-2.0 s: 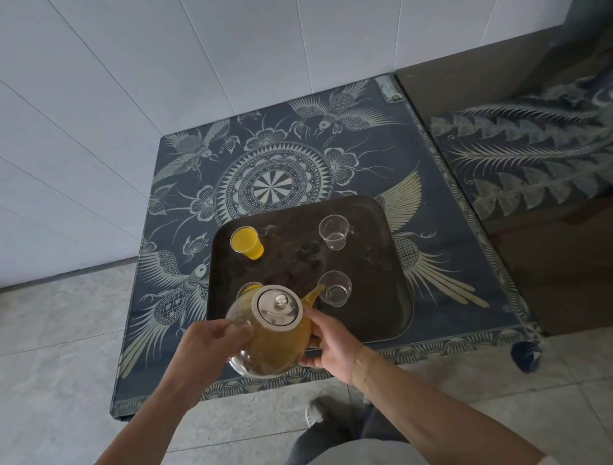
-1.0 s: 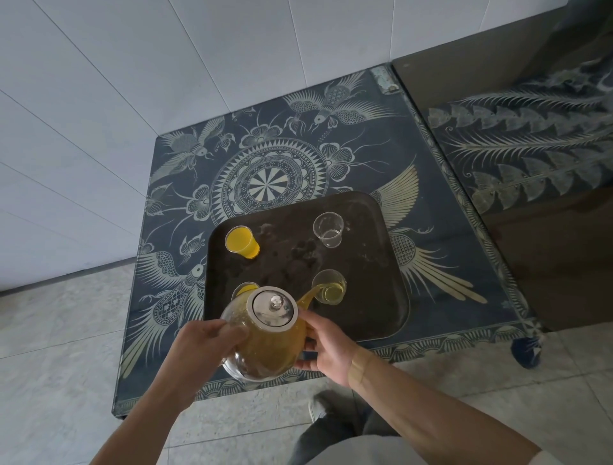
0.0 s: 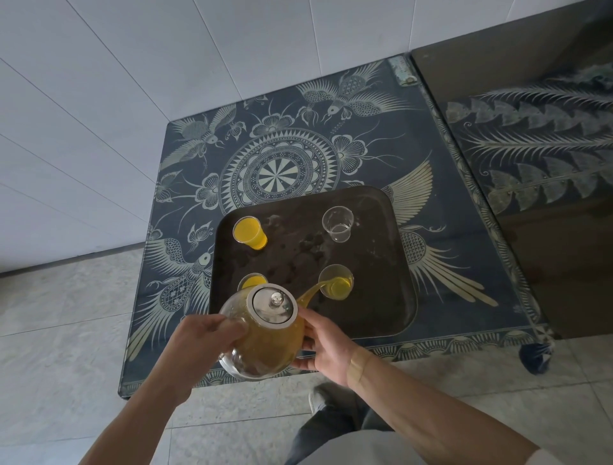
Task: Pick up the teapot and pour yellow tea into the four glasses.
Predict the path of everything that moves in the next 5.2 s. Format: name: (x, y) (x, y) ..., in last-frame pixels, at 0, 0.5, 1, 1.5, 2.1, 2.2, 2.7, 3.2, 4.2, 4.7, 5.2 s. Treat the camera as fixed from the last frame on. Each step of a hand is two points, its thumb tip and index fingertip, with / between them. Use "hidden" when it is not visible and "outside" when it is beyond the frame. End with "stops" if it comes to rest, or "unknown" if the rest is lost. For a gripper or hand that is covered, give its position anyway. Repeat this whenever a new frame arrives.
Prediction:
glass teapot with metal lid: (262, 332) (258, 334) (256, 336) (257, 336) (257, 336) (257, 336) (259, 336) (261, 334) (280, 323) (281, 308) (275, 258)
left hand: (245, 324)/(236, 351) (241, 325)/(236, 352) (239, 325)/(233, 352) (241, 327)/(232, 353) (241, 325)/(232, 351) (241, 324)/(232, 351) (244, 325)/(233, 352) (246, 324)/(235, 350) (259, 319)/(255, 348) (261, 305)/(250, 336) (255, 257)/(243, 281)
right hand: (291, 304)/(280, 320) (288, 306)/(276, 322) (286, 307)/(274, 324) (288, 308)/(276, 323) (287, 308)/(275, 324) (287, 308)/(275, 324) (291, 309)/(278, 326) (291, 308)/(279, 325) (308, 297)/(297, 312) (312, 279)/(301, 291) (307, 235)/(300, 247)

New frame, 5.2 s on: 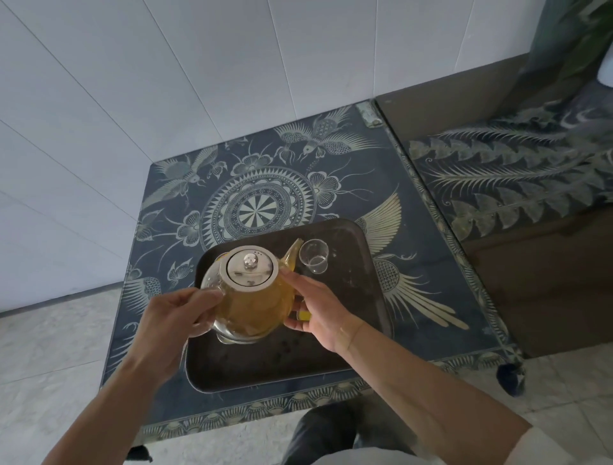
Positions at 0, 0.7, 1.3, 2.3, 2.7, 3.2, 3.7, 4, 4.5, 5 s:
glass teapot with metal lid: (249, 294) (249, 265) (252, 261) (251, 261) (247, 262) (242, 264) (240, 265) (237, 265) stops
left hand: (228, 294)/(216, 319) (236, 253)/(227, 272) (243, 245)/(232, 268) (241, 248)/(239, 261) (237, 249)/(233, 262) (233, 250)/(231, 262) (231, 251)/(230, 263) stops
right hand: (280, 270)/(275, 282) (278, 250)/(274, 263) (283, 251)/(275, 263) (281, 252)/(272, 265) (277, 253)/(267, 266) (273, 255)/(262, 269) (272, 255)/(261, 269) (270, 255)/(258, 270) stops

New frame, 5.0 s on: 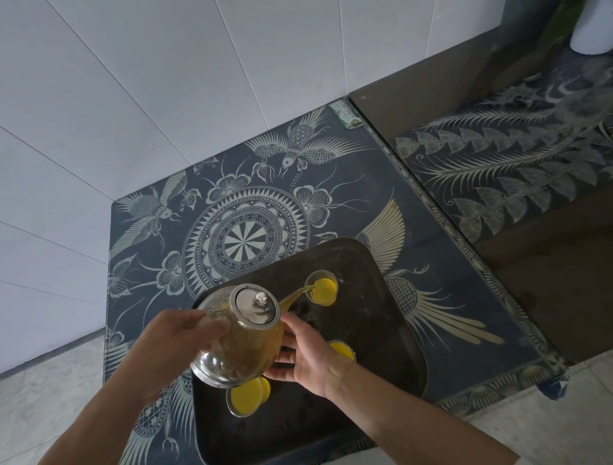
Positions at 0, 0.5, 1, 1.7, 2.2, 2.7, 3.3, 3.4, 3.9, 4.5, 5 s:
glass teapot with metal lid: (239, 335) (239, 335) (238, 334) (240, 332) (258, 320) (255, 317) (224, 370) (208, 389) (114, 453) (108, 428) (119, 411)
left hand: (226, 322)/(229, 340) (227, 320)/(232, 335) (228, 318)/(231, 334) (229, 314)/(234, 331) (245, 312)/(239, 335) (217, 339)/(207, 367) (172, 450)/(179, 460) outside outside outside (88, 461)/outside
right hand: (274, 311)/(261, 328) (275, 310)/(261, 328) (274, 310)/(260, 329) (276, 309)/(262, 328) (287, 297)/(283, 308) (282, 292)/(285, 291) (236, 340)/(249, 327) (220, 359)/(234, 342) (117, 420)/(126, 413) (101, 398)/(111, 390) (110, 382)/(117, 375)

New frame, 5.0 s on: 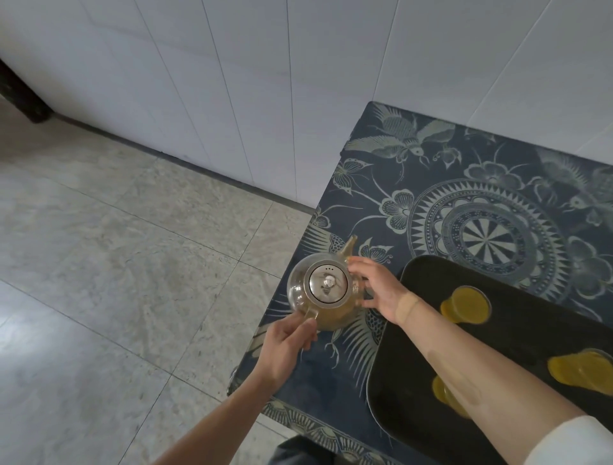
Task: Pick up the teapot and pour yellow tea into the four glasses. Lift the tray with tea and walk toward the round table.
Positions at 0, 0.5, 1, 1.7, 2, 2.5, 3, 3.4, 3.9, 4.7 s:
dark rectangular serving tray: (506, 378) (506, 378) (506, 378) (506, 378) (506, 378) (506, 378) (496, 380) (497, 382) (502, 388) (523, 383)
clear plastic cup: (584, 370) (584, 370) (584, 370) (584, 370) (584, 370) (584, 370) (587, 368) (586, 369) (592, 375) outside
clear plastic cup: (445, 394) (445, 394) (445, 394) (445, 394) (445, 394) (445, 394) (443, 383) (442, 385) (446, 388) (465, 390)
clear plastic cup: (576, 452) (576, 452) (576, 452) (576, 452) (576, 452) (576, 452) (566, 450) (565, 452) (570, 458) (611, 455)
left hand: (313, 319)/(313, 341) (309, 313)/(316, 337) (307, 312)/(295, 316) (419, 318)/(408, 315) (409, 306)/(397, 298) (391, 311)/(377, 302) (394, 316)/(383, 301) (387, 317)/(385, 306) (391, 318)/(391, 308) (394, 319)/(394, 305)
right hand: (346, 267)/(341, 262) (342, 264)/(335, 261) (360, 271)/(360, 264) (538, 333)/(525, 322) outside outside outside outside outside outside

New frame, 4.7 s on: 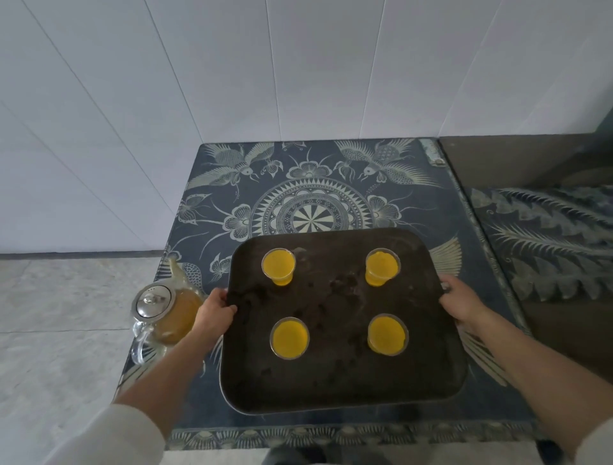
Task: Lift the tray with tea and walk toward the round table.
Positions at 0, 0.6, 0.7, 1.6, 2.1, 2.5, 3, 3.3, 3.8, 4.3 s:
dark rectangular serving tray: (337, 314) (339, 350) (338, 365) outside outside outside outside outside outside hidden
clear plastic cup: (279, 267) (257, 313) (251, 330) outside outside outside hidden hidden hidden hidden
clear plastic cup: (381, 267) (373, 285) (370, 295) (277, 434) outside outside outside hidden hidden hidden
clear plastic cup: (289, 338) (290, 395) (290, 414) outside outside outside outside outside outside hidden
clear plastic cup: (387, 335) (402, 364) (405, 377) outside outside outside outside outside outside hidden
left hand: (232, 310)/(232, 299) (213, 387)/(208, 371) (209, 409)/(204, 393) outside outside unknown
right hand: (437, 302)/(430, 285) (429, 300)/(420, 280) (427, 306)/(418, 286) (354, 374)/(334, 355) outside/(232, 448) outside outside outside outside unknown

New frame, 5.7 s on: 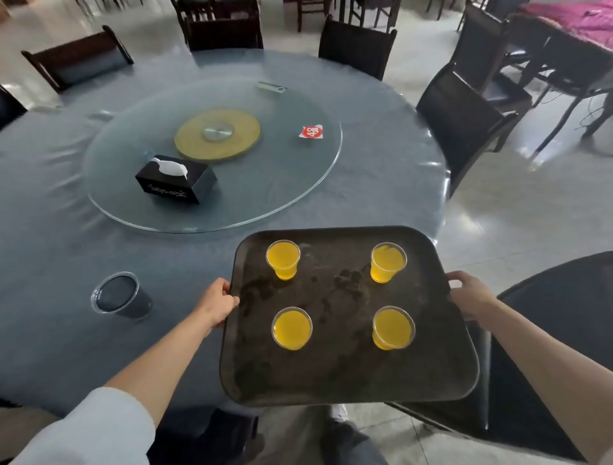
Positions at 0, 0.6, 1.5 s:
dark rectangular serving tray: (344, 309) (344, 277) (338, 264)
clear plastic cup: (284, 259) (287, 244) (282, 237)
clear plastic cup: (387, 262) (373, 234) (362, 224)
clear plastic cup: (292, 328) (303, 302) (300, 291)
clear plastic cup: (393, 328) (386, 287) (376, 273)
left hand: (235, 296)/(232, 295) (249, 283)/(246, 281) (249, 277)/(245, 274)
right hand: (453, 296)/(444, 281) (426, 255)/(417, 246) (409, 238)/(403, 230)

